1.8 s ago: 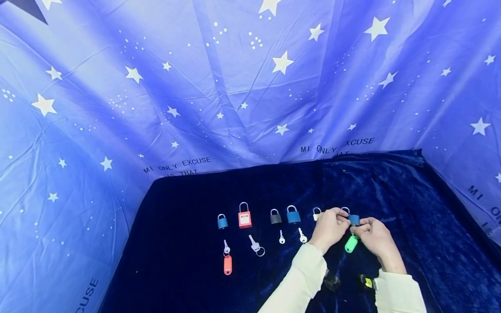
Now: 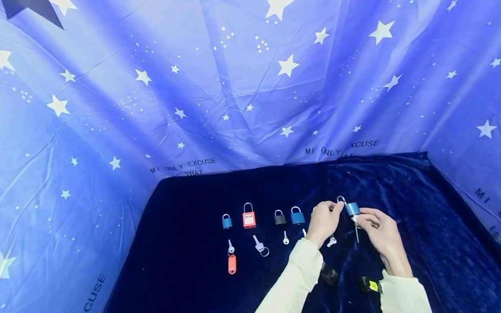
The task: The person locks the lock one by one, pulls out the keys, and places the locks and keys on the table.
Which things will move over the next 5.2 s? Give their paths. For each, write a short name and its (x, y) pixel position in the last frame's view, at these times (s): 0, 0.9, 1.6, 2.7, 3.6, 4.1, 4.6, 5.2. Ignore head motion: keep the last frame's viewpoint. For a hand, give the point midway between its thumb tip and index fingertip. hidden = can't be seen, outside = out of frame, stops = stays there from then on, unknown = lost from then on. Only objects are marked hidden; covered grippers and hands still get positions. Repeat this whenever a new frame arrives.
blue padlock: (352, 208) (347, 209) (344, 210) (343, 206) (343, 206) (340, 209) stops
key with green tag: (356, 228) (351, 229) (349, 228) (349, 226) stops
left hand: (349, 206) (354, 204) (349, 200) (352, 200) (354, 201) (346, 196) stops
right hand: (365, 213) (358, 214) (356, 214) (357, 213) (356, 212) (353, 212) stops

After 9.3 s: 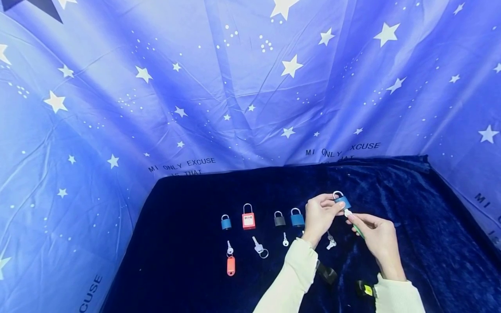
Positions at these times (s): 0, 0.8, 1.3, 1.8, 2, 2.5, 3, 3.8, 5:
blue padlock: (341, 202) (342, 201) (342, 201) (342, 201) (342, 201) (342, 203) (332, 196) (337, 206) (345, 212)
key with green tag: (353, 222) (355, 221) (355, 221) (355, 221) (355, 221) (356, 223) (361, 222) (360, 228) (357, 244)
left hand: (350, 201) (351, 202) (351, 202) (350, 201) (350, 201) (350, 204) (339, 197) (344, 206) (352, 212)
right hand: (356, 215) (360, 214) (361, 214) (361, 213) (361, 214) (361, 216) (366, 218) (365, 228) (363, 245)

